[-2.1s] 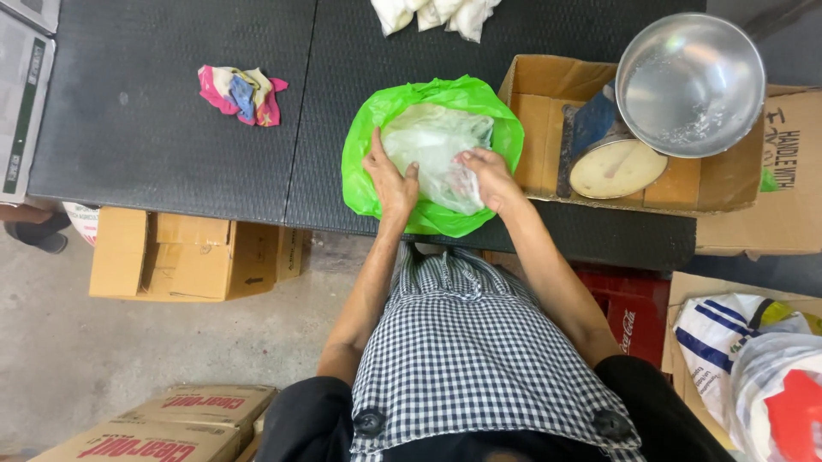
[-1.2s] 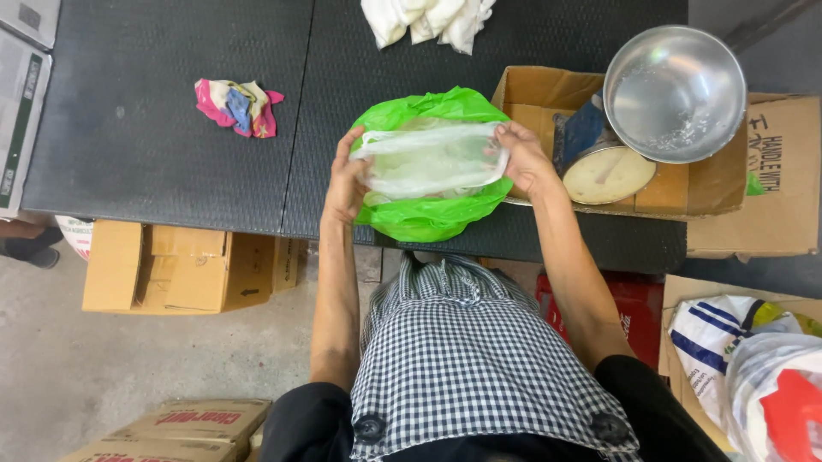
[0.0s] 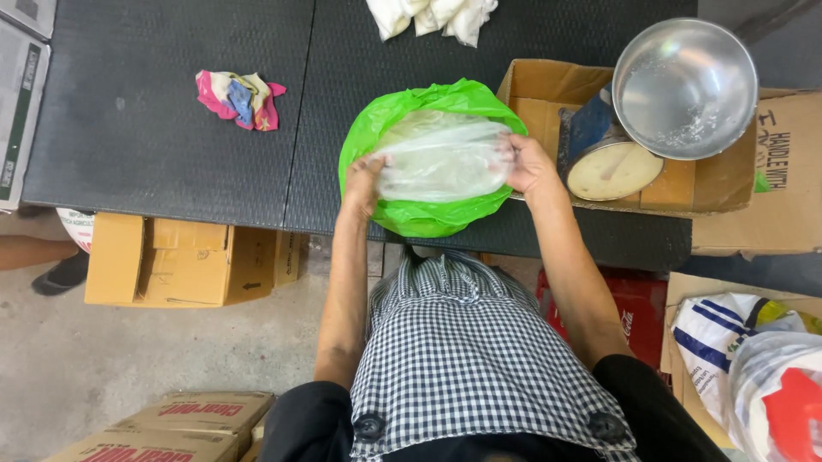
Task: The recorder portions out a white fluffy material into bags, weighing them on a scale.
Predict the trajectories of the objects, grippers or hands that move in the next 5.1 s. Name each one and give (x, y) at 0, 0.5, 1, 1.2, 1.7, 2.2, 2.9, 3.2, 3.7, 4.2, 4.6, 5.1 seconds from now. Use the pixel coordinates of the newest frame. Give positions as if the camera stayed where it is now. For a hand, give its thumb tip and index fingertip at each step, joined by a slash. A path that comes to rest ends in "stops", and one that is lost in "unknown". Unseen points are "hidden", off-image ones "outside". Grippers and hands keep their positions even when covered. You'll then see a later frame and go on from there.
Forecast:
translucent white plastic bag: (443, 162) (437, 155) (431, 156) (483, 134) (678, 101) (643, 106) (625, 66) stops
red plastic scoop: (794, 415) (794, 415) (794, 415) (794, 415) (794, 415) (794, 415) (794, 415) (794, 415) (807, 413) outside outside outside
white sack with blue stripes: (750, 372) (750, 372) (750, 372) (750, 372) (750, 372) (750, 372) (750, 372) (750, 372) outside (821, 414) outside outside
left hand: (383, 159)/(386, 157) (382, 164)/(396, 158) (397, 157)/(397, 120) (455, 136)/(460, 87) (700, 112)/(722, 62) (683, 127)/(703, 81) (801, 240)/(808, 234) outside outside (802, 393)/(808, 363) outside outside
right hand: (508, 136)/(500, 134) (472, 176)/(474, 123) (484, 178)/(489, 128) (555, 158)/(572, 101) (799, 127)/outside (759, 135)/(788, 85) (807, 249)/outside outside outside outside outside outside

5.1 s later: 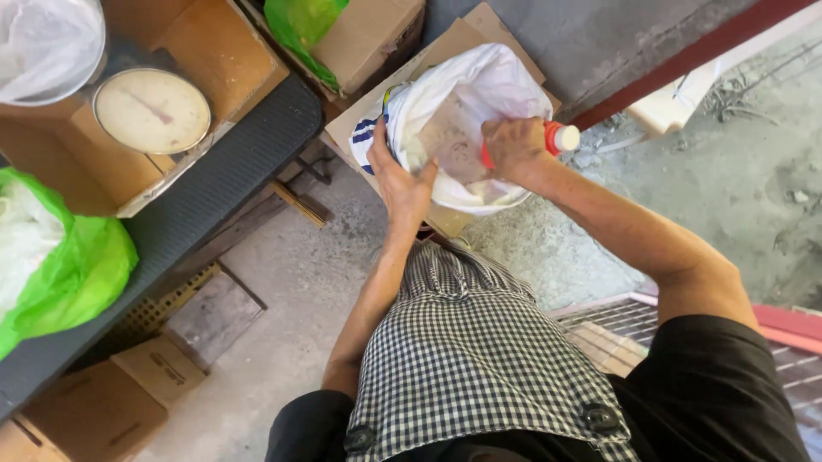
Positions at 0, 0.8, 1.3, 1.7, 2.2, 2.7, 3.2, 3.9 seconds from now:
red plastic scoop: (503, 145) (475, 135) (440, 132) (454, 133) (478, 141) (489, 141) (503, 145) (521, 154)
white sack with blue stripes: (460, 128) (476, 129) (479, 124) (461, 128) (456, 132) (473, 139) (473, 139) (469, 166)
left hand: (432, 160)/(378, 121) (425, 166)/(394, 142) (443, 159)/(418, 131) (403, 157)/(359, 133) (366, 129)/(366, 134) (415, 130)/(389, 114) (456, 164)/(457, 155) (441, 201)/(426, 160)
right hand: (488, 173)/(498, 132) (487, 154)/(498, 119) (440, 144)/(438, 126) (469, 150)/(477, 115) (497, 163)/(514, 127) (510, 166)/(530, 139) (525, 169)/(545, 146) (534, 180)/(558, 158)

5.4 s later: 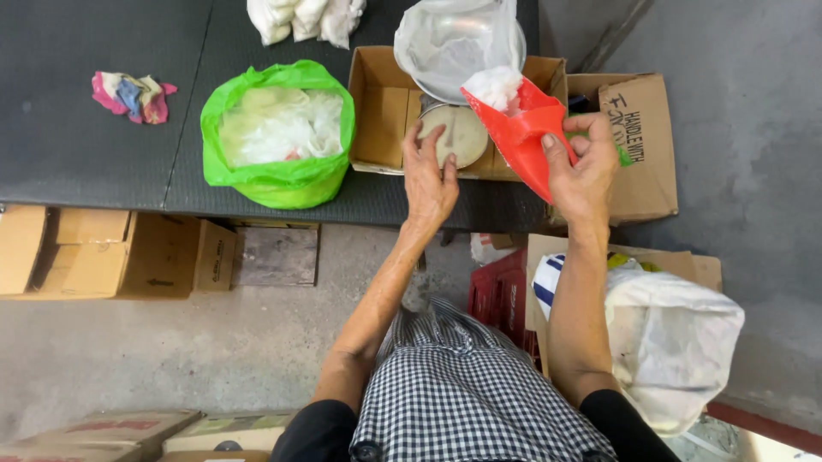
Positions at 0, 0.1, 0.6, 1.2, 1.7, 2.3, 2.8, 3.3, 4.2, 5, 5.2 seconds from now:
translucent white plastic bag: (459, 42) (459, 42) (423, 16) (417, 40) (428, 43) (434, 30) (434, 30) (434, 30) (434, 30) hidden hidden
red plastic scoop: (524, 130) (515, 109) (446, 32) (428, 19) (443, 5) (449, 22) (605, 176) (657, 368) (651, 343) (672, 340) (651, 346)
white sack with blue stripes: (658, 336) (658, 336) (658, 336) (658, 336) (658, 336) (658, 336) (658, 336) (658, 336) (657, 336) (652, 315) (659, 317)
left hand: (450, 156)/(440, 126) (430, 130)/(417, 99) (387, 38)/(366, 16) (375, 20)/(370, 11) (376, 21)/(373, 12) (387, 24)/outside (488, 101)/(483, 72) (581, 294)/(583, 263) (588, 329)/(603, 284) (591, 347)/(569, 318) (593, 346)/(575, 319)
right hand: (549, 137)/(568, 124) (541, 114)/(558, 100) (460, 31)/(475, 10) (445, 4)/(438, 7) (461, 0)/outside (471, 33)/(490, 21) (616, 215)/(642, 221) (664, 388)/(692, 393) (647, 361)/(673, 361) (688, 348)/(686, 334) (673, 358)/(668, 343)

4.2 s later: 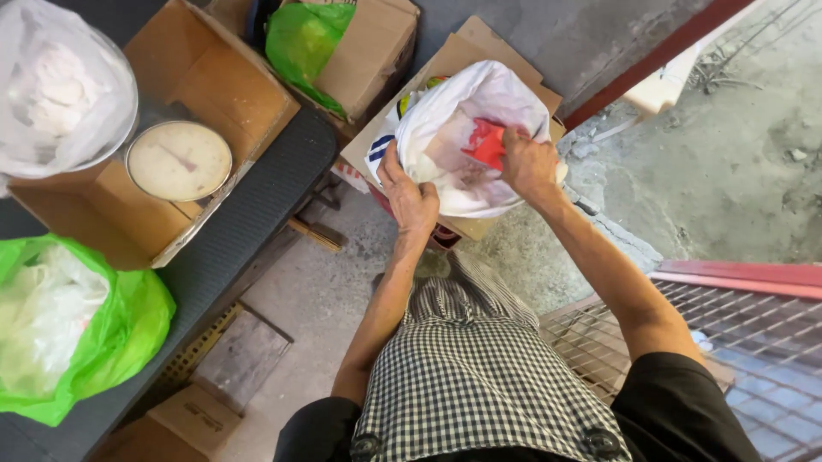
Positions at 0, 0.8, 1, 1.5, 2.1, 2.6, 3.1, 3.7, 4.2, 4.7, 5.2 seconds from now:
red plastic scoop: (488, 144) (487, 128) (486, 146) (450, 148) (491, 143) (497, 144) (505, 141) (479, 127) (472, 125) (453, 150) (351, 221)
white sack with blue stripes: (465, 139) (456, 126) (460, 123) (496, 126) (484, 143) (484, 143) (484, 143) (439, 139) (430, 144) (434, 176) (444, 160)
left hand: (422, 185)/(388, 144) (446, 193)/(414, 190) (445, 191)/(418, 186) (474, 192)/(454, 180) (449, 153)/(413, 131) (425, 169)/(400, 145) (474, 185)/(467, 170) (463, 168)/(455, 154) (440, 171)/(426, 162) (416, 232)/(397, 212) (341, 296)/(310, 288)
right hand: (499, 158)/(511, 140) (501, 122)/(490, 113) (505, 139)/(494, 131) (453, 157)/(455, 138) (517, 152)/(526, 133) (520, 156)/(531, 138) (527, 150)/(538, 134) (503, 134)/(514, 118) (500, 132)/(511, 115) (483, 162)/(500, 151) (381, 222)/(389, 204)

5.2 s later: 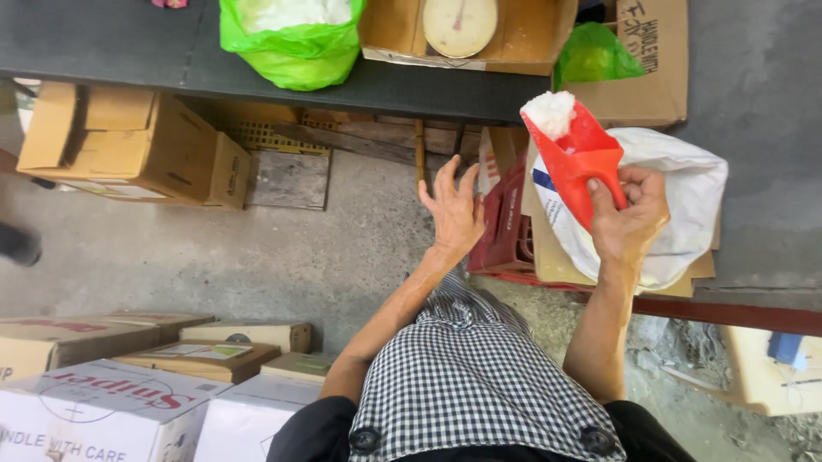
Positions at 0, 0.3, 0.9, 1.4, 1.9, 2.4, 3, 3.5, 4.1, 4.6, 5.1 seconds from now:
red plastic scoop: (577, 155) (523, 131) (516, 40) outside outside outside outside (629, 87) (635, 222) (613, 240) (621, 223)
left hand: (479, 197)/(476, 167) (442, 171)/(434, 141) (444, 61)/(437, 24) outside outside outside outside outside (650, 193)/(660, 173) (673, 187)/(672, 175) (658, 192)/(661, 180)
right hand: (594, 179)/(620, 175) (539, 137)/(557, 127) (528, 16)/(544, 5) outside outside outside outside (655, 37)/(676, 14) (672, 207)/(685, 196) (681, 184)/(669, 165) outside

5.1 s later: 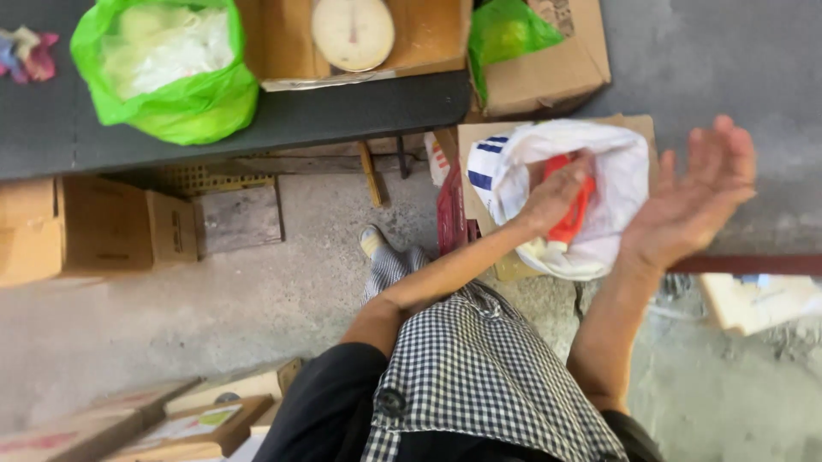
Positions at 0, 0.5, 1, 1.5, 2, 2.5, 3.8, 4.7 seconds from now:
red plastic scoop: (568, 199) (562, 196) (562, 196) (562, 196) (562, 196) (556, 192) (548, 207) (578, 201)
white sack with blue stripes: (563, 196) (581, 194) (588, 190) (646, 190) (647, 202) (652, 204) (632, 213) (616, 203)
left hand: (580, 173)/(583, 157) (552, 153)/(549, 122) (527, 156)/(521, 139) (564, 148)/(560, 136) (570, 183)/(533, 161) (583, 220)/(569, 183) (570, 227)/(551, 190) (551, 192)/(531, 160)
right hand: (743, 191)/(732, 139) (634, 227)/(653, 219) (634, 217)/(632, 220) (695, 207)/(689, 206) (688, 218)/(698, 204) (570, 204)/(601, 178) (578, 226)/(589, 208) (616, 230)/(637, 219)

